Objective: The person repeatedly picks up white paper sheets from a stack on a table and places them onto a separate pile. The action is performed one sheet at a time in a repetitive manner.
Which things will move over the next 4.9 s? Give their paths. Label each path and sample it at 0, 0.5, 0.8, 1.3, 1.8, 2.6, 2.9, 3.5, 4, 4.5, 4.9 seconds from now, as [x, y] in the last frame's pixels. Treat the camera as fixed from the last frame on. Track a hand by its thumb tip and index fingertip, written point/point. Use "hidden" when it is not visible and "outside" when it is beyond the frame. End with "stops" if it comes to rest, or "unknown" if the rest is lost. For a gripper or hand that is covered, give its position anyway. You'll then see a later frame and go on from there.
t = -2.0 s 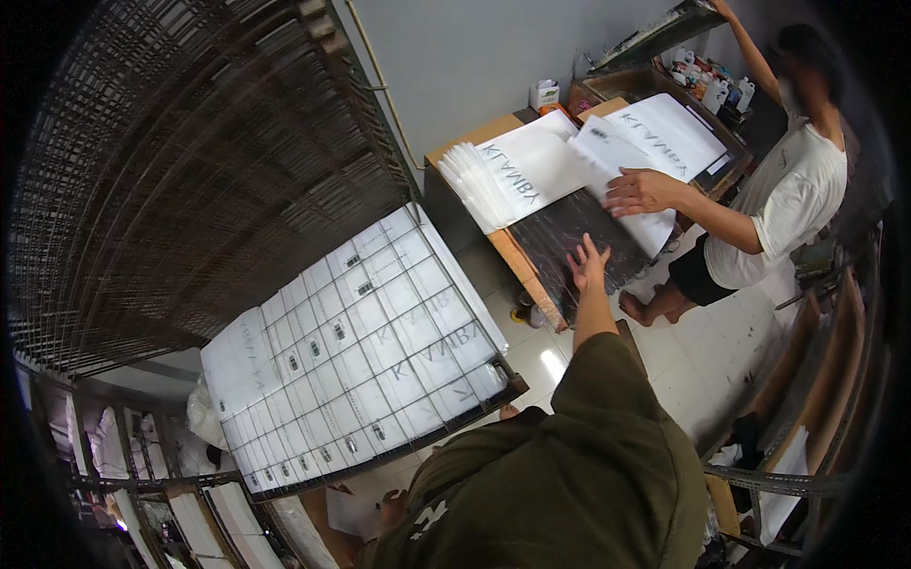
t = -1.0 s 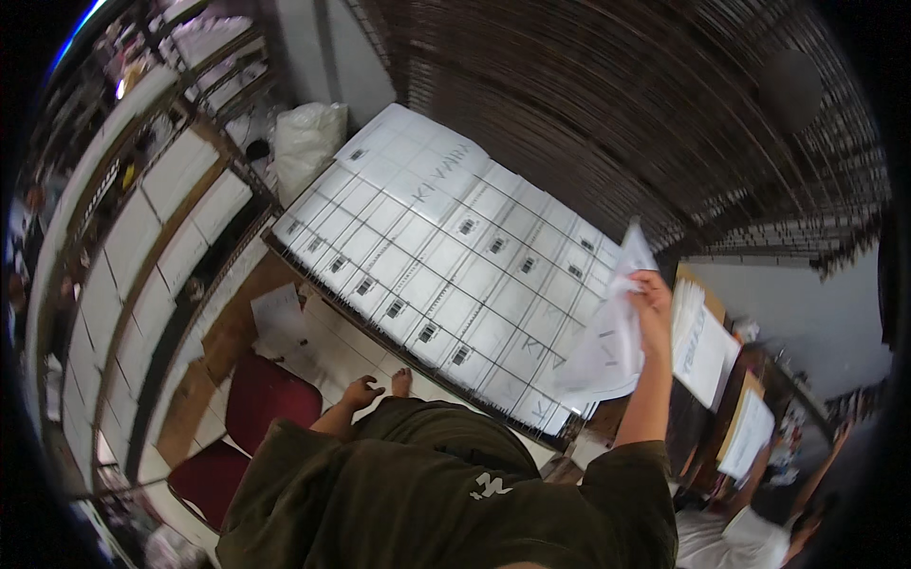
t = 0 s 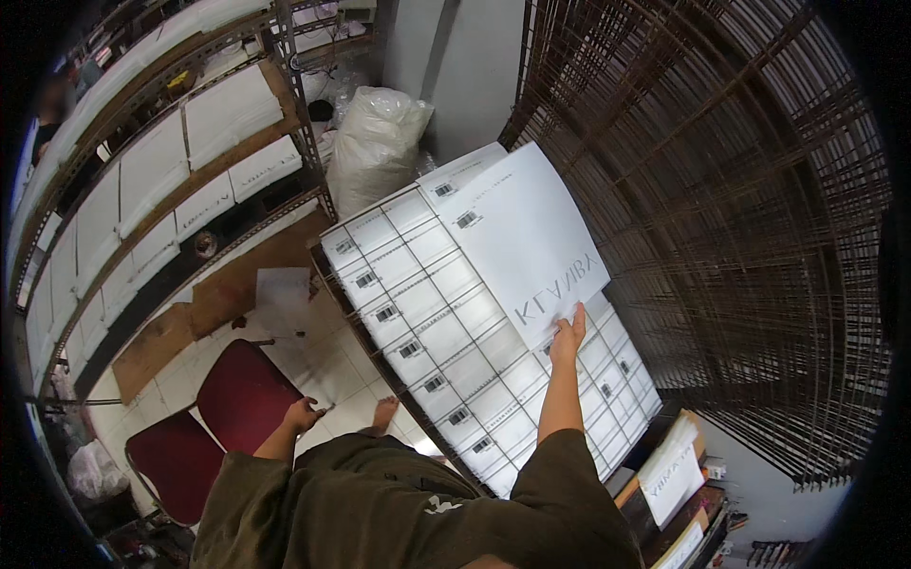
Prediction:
white printed KLAMBY sheet: [681, 557] [681, 557] [681, 557] [681, 557] [681, 557] [623, 524] [620, 524] [610, 461] [567, 343] [538, 268] [541, 276]
left hand: [325, 412]/[314, 404] [304, 426]/[292, 422] [302, 421]/[291, 414] [328, 419]/[315, 408] [388, 424]/[379, 410] [381, 443]/[375, 425] [385, 459]/[373, 442] [363, 464]/[354, 457] [343, 450]/[336, 445] [318, 457]/[312, 454] [305, 468]/[300, 467]
right hand: [558, 323]/[576, 303] [553, 309]/[571, 295] [553, 306]/[576, 292] [574, 375]/[592, 365] [583, 525]/[593, 527] [603, 532]/[604, 529] [638, 526]/[643, 528] [634, 445]/[636, 425] [640, 371]/[642, 329] [573, 338]/[588, 323] [577, 331]/[593, 317]

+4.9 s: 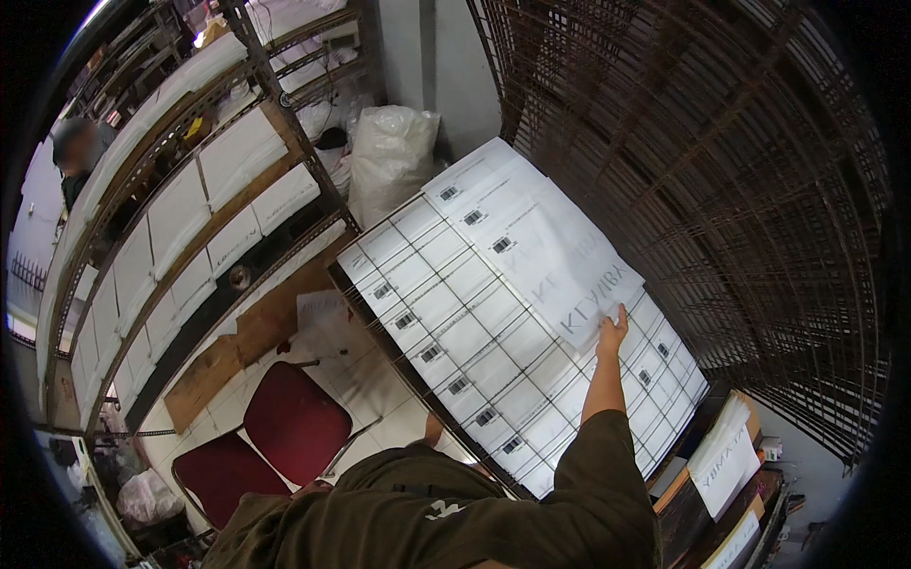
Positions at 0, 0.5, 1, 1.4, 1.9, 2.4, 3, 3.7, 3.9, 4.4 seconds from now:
white printed KLAMBY sheet: [733, 545] [733, 545] [733, 545] [733, 545] [733, 545] [733, 545] [656, 533] [681, 527] [665, 503] [631, 340]
left hand: [341, 477]/[338, 477] [343, 474]/[340, 474] [404, 444]/[399, 434] [443, 451]/[437, 440] [418, 444]/[423, 435] [402, 453]/[409, 446] [406, 462]/[400, 449] [426, 452]/[415, 443] [412, 449]/[401, 444] [399, 449]/[389, 446]
right hand: [606, 319]/[621, 302] [603, 329]/[625, 315] [636, 497]/[652, 494] [613, 539]/[629, 543] [612, 535]/[631, 538] [673, 533]/[665, 539] [623, 559]/[640, 534] [717, 524]/[746, 513] [697, 484]/[706, 455] [703, 387]/[709, 327]

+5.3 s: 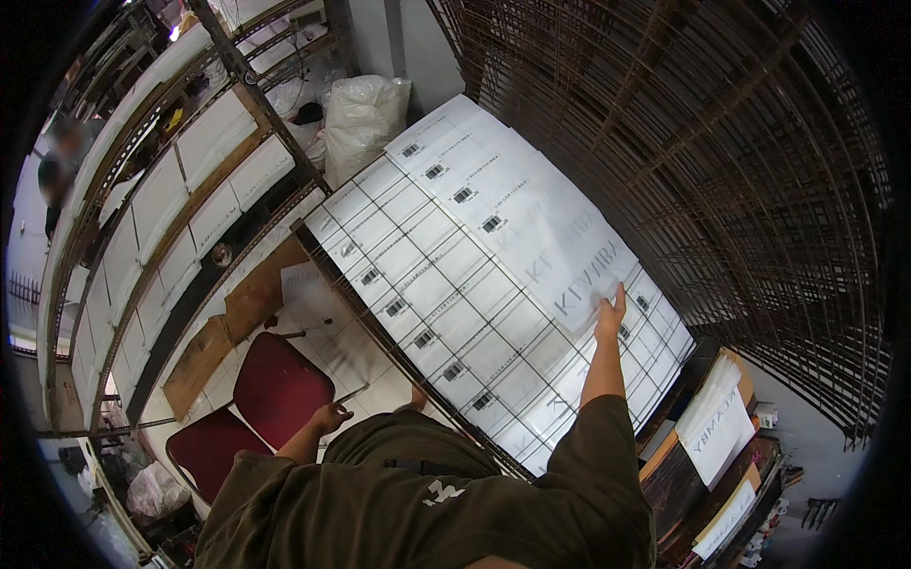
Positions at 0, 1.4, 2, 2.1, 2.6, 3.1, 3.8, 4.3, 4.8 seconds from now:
white printed KLAMBY sheet: [725, 519] [725, 519] [725, 519] [725, 519] [668, 480] [676, 466] [555, 284] [582, 281] [582, 272]
left hand: [351, 414]/[343, 413] [414, 422]/[415, 415] [397, 412]/[390, 403] [392, 415]/[386, 404] [380, 419]/[372, 404] [362, 375]/[357, 364] [384, 446]/[375, 438] [314, 400]/[310, 394] [333, 408]/[324, 401]
right hand: [602, 299]/[619, 280] [597, 501]/[615, 501] [658, 506]/[656, 508] [660, 500]/[658, 500] [680, 500]/[686, 502] [679, 445]/[688, 410] [632, 362]/[650, 330] [619, 334]/[637, 315] [628, 329]/[647, 315]

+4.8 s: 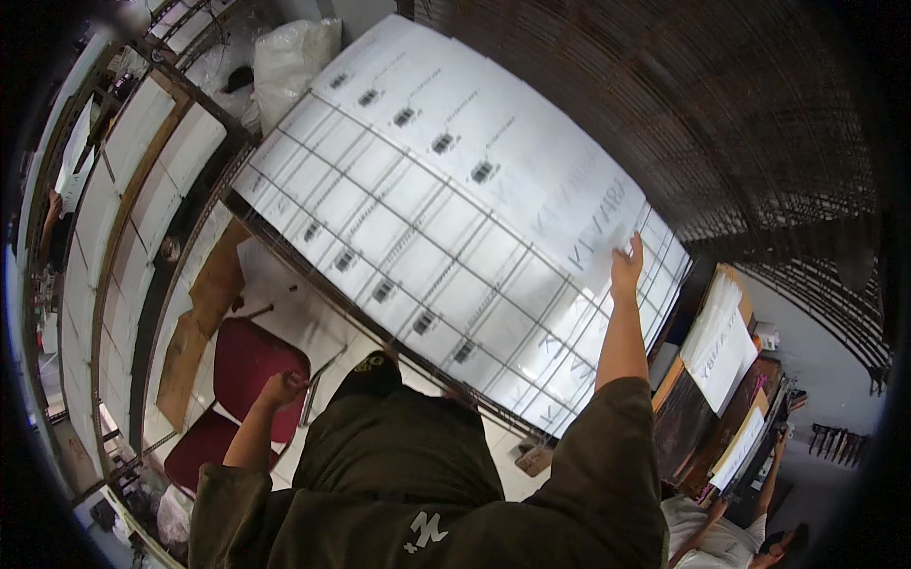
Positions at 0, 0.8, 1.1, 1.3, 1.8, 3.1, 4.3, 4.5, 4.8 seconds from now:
white printed KLAMBY sheet: [739, 445] [739, 445] [739, 445] [739, 445] [670, 400] [569, 261] [596, 235] [585, 224] [587, 225]
left hand: [307, 387]/[297, 380] [306, 291]/[304, 291] [311, 274]/[289, 271] [315, 277]/[303, 280] [330, 330]/[322, 325] [345, 403]/[348, 409] [321, 395]/[311, 395] [347, 410]/[341, 414] [344, 405]/[336, 410]
right hand: [617, 248]/[635, 231] [610, 407]/[622, 409] [599, 425]/[607, 428] [642, 440]/[641, 442] [650, 427]/[652, 424] [681, 331]/[699, 297] [643, 284]/[656, 263] [630, 276]/[641, 254] [630, 274]/[642, 253]

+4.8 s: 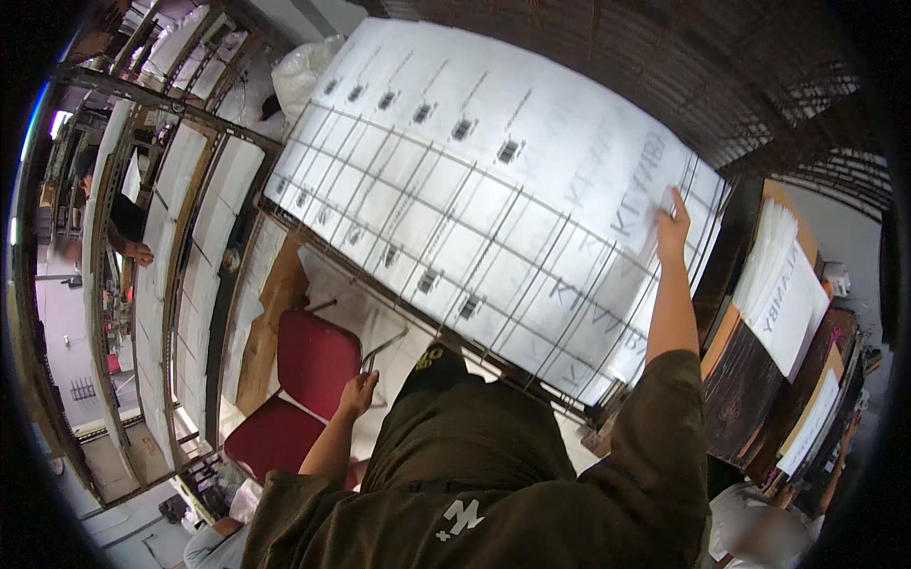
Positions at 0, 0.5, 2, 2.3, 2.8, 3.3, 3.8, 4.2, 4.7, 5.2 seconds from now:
white printed KLAMBY sheet: [809, 421] [809, 421] [735, 379] [740, 413] [725, 410] [549, 357] [574, 205] [642, 197] [644, 190] [637, 185]
left hand: [375, 374]/[373, 381] [358, 332]/[353, 337] [320, 301]/[321, 303] [441, 297]/[435, 287] [714, 448]/[753, 370] [442, 272]/[435, 247] [234, 254]/[224, 239] [371, 427]/[362, 425] [375, 423]/[367, 419] [385, 430]/[374, 422]
right hand: [660, 214]/[671, 189] [678, 212]/[698, 198] [725, 425]/[721, 421] [762, 448]/[767, 431] [754, 415]/[758, 390] [584, 418]/[541, 383] [731, 261]/[735, 198] [700, 258]/[712, 233] [694, 245]/[709, 221] [687, 246]/[705, 224]

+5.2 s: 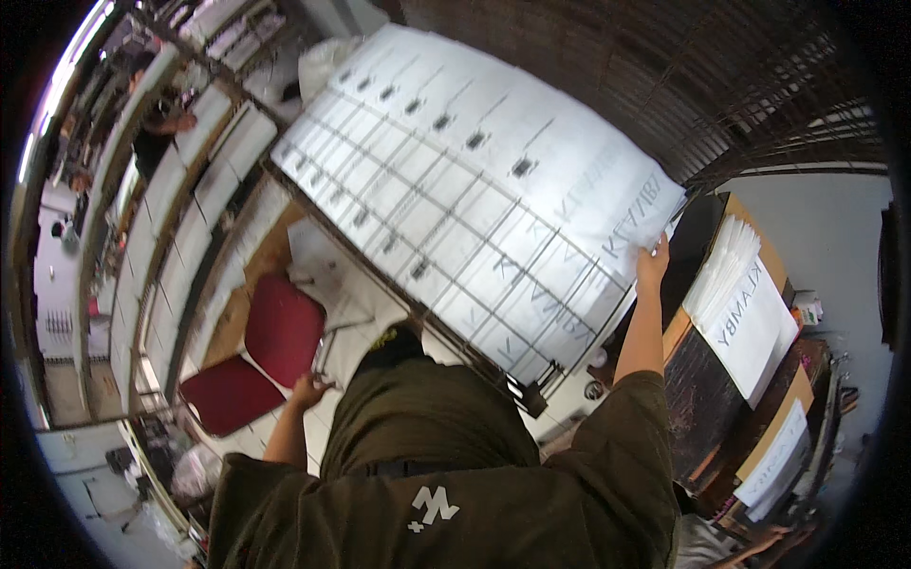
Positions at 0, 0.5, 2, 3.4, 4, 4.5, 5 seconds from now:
white printed KLAMBY sheet: [598, 188] [597, 192] [588, 171] stops
white printed KLAMBY sheet: [774, 459] [774, 459] [693, 411] [428, 115] [238, 103] [315, 136] [305, 136]
left hand: [331, 383]/[322, 375] [328, 355]/[321, 348] [352, 319]/[350, 308] [225, 200]/[253, 166] [280, 322]/[278, 334] [261, 305]/[258, 311] [278, 310]/[274, 316]
right hand: [642, 249]/[663, 231] [645, 253]/[663, 232] [657, 394]/[664, 392] [228, 89]/[231, 76] [253, 56]/[245, 37] [356, 158]/[369, 130] [336, 157]/[332, 127]

